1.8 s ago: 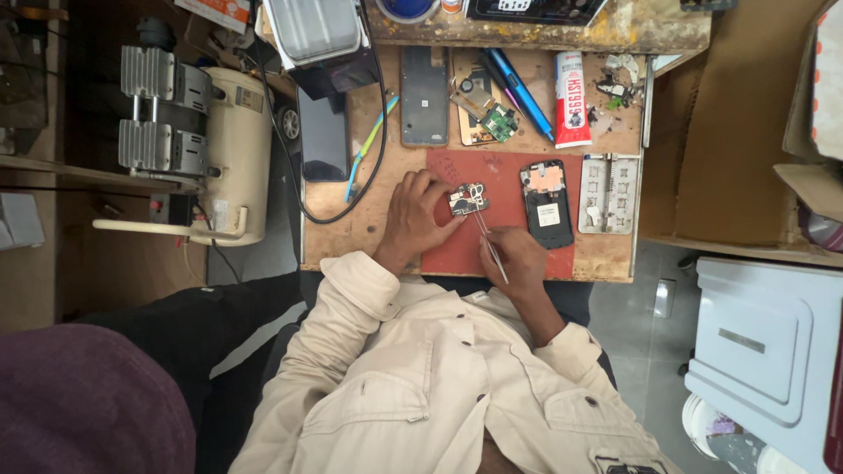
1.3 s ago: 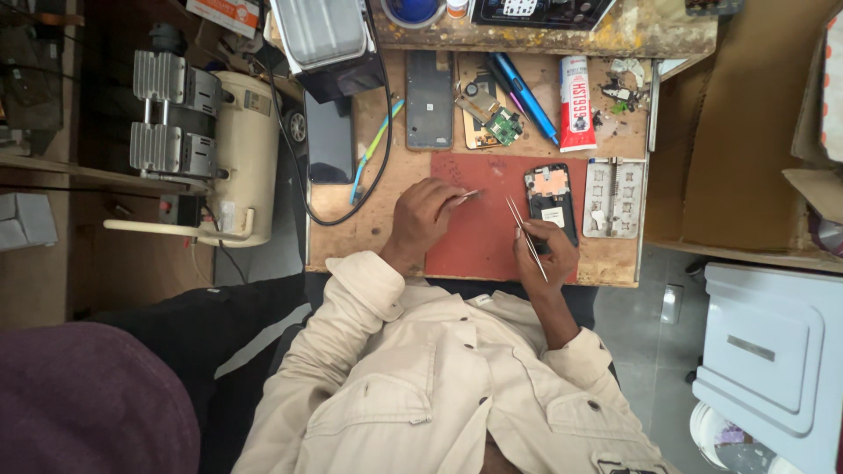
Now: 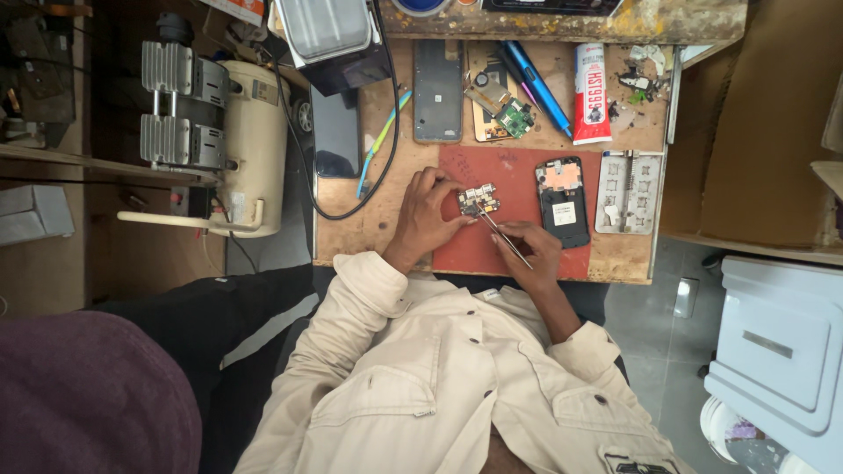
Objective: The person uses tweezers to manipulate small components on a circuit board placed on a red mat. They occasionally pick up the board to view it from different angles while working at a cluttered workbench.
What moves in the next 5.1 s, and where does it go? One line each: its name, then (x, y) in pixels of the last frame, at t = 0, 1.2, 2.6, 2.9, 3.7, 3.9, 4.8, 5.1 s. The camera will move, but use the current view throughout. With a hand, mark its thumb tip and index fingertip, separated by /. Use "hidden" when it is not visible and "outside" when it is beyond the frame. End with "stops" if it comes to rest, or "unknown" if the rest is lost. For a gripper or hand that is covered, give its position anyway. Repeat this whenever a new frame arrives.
metal tweezers: (506, 240) (514, 233) (543, 215) (543, 217) (527, 233) (520, 235) (517, 235) (513, 239)
left hand: (469, 223)/(462, 189) (472, 222)/(461, 190) (425, 149)/(434, 131) (453, 196)/(453, 161) (471, 221)/(484, 177) stops
right hand: (497, 235)/(503, 228) (508, 229)/(513, 222) (544, 214)/(537, 206) (537, 212)/(536, 204) (512, 224)/(511, 211) (507, 226)/(505, 214) (504, 227)/(502, 215) (500, 230)/(498, 219)

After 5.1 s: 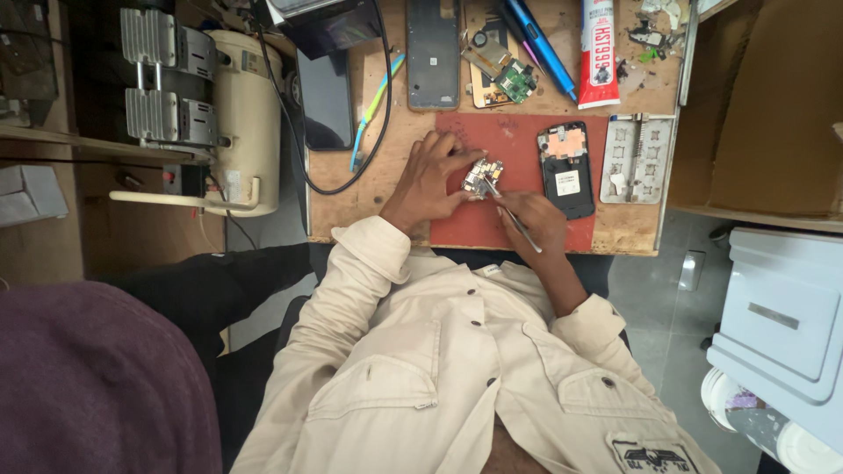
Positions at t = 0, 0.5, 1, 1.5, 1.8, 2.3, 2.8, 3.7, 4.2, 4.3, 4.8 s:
left hand: (470, 200)/(485, 153) (472, 201)/(480, 157) (480, 214)/(463, 157) (469, 202)/(471, 153) (477, 201)/(462, 164) (480, 201)/(459, 169) (469, 197)/(462, 169) (474, 189)/(464, 163) (473, 189)/(465, 168) stops
right hand: (501, 209)/(498, 196) (499, 212)/(497, 201) (513, 201)/(515, 189) (502, 213)/(500, 203) (500, 212)/(497, 200) (499, 211)/(495, 197) (495, 211)/(493, 197) (501, 207)/(498, 193) (499, 211)/(497, 196) (498, 211)/(496, 197) (491, 213)/(489, 198)

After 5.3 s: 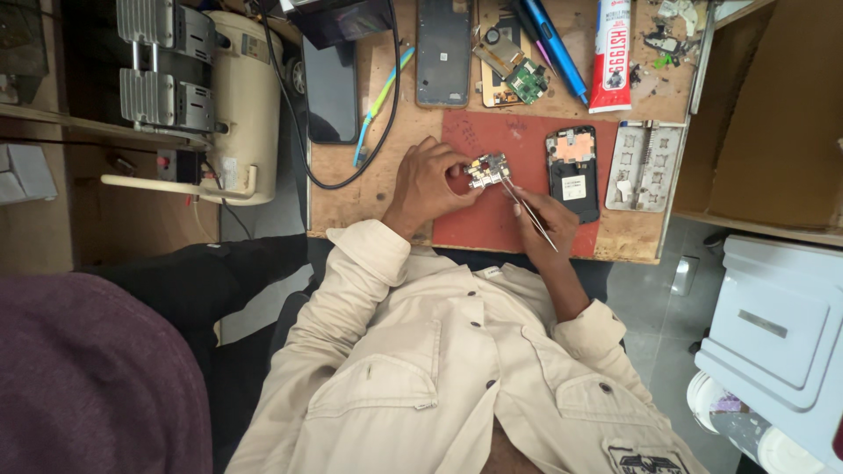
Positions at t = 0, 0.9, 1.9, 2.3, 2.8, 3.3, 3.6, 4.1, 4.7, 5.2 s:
metal tweezers: (529, 215) (514, 220) (532, 213) (527, 217) (515, 223) (505, 219) (531, 220) (524, 219) (502, 224) (527, 214)
right hand: (517, 205)/(518, 189) (502, 210)/(500, 193) (521, 203)/(518, 187) (515, 205)/(510, 188) (505, 213)/(500, 193) (498, 216)/(495, 195) (517, 209)/(516, 192) (510, 207)/(508, 189) (501, 211)/(493, 196) (516, 204)/(518, 188)

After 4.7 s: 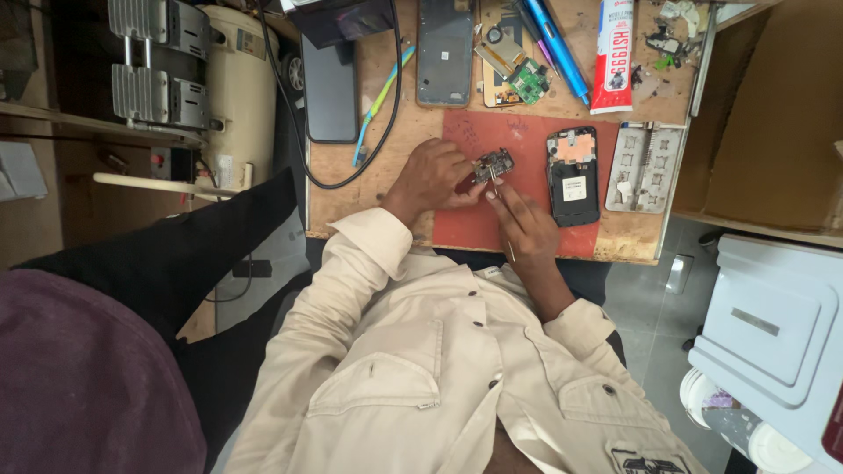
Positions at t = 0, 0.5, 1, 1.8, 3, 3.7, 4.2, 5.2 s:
metal tweezers: (503, 221) (527, 211) (534, 210) (533, 206) (534, 206) (534, 208) (531, 208) (551, 211)
left hand: (480, 184)/(468, 173) (480, 187)/(467, 173) (487, 188)/(484, 171) (482, 160)/(480, 156) (450, 127)/(447, 120) (468, 91)/(474, 79) (476, 197)/(472, 151) (488, 192)/(477, 151)
right hand: (502, 208)/(494, 193) (517, 201)/(520, 185) (522, 198)/(525, 186) (523, 196)/(525, 183) (522, 196)/(524, 183) (519, 198)/(523, 184) (517, 197)/(522, 183) (532, 195)/(537, 182)

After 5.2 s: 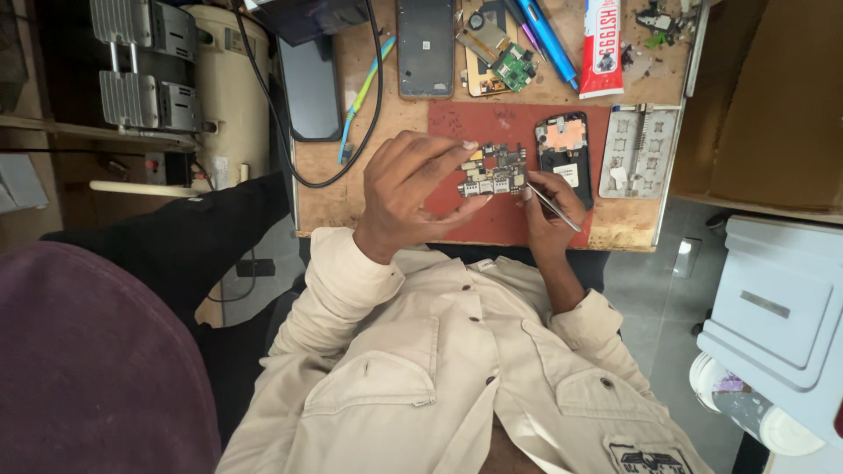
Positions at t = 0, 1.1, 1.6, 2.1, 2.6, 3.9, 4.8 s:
small phone circuit board: (493, 171) (505, 195) (504, 193) (504, 193) (503, 206) stops
left hand: (479, 189)/(466, 148) (494, 214)/(472, 174) (491, 212)/(468, 171) (492, 213)/(467, 171) (492, 233)/(458, 190) (491, 234)/(454, 209) (491, 238)/(458, 202)

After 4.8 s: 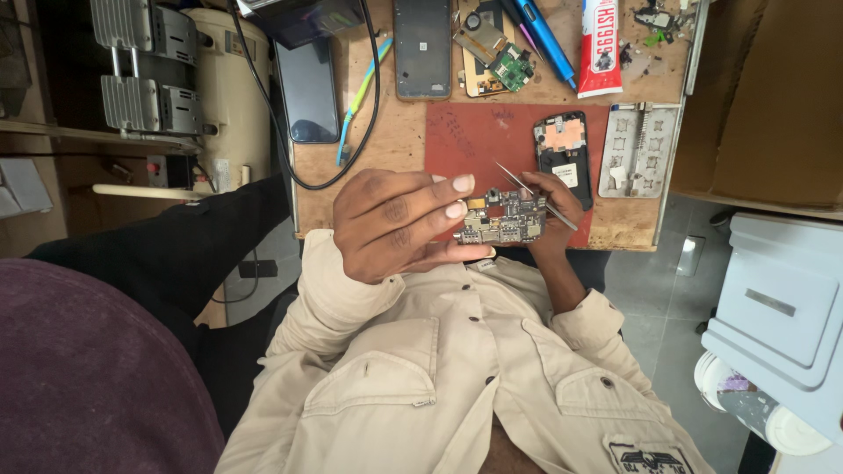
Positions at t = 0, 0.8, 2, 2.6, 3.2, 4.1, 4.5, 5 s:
small phone circuit board: (502, 216) (501, 215) (473, 177) stops
metal tweezers: (536, 196) (536, 197) (505, 203) stops
left hand: (491, 242)/(458, 208) (489, 244)/(458, 197) (461, 194)/(461, 152) (460, 194)/(461, 154) (460, 194)/(461, 154) (461, 198)/(460, 153) (349, 141)/(312, 99) (319, 130)/(273, 92)
right hand: (520, 188)/(526, 176) (521, 189)/(527, 175) (500, 202)/(501, 189) stops

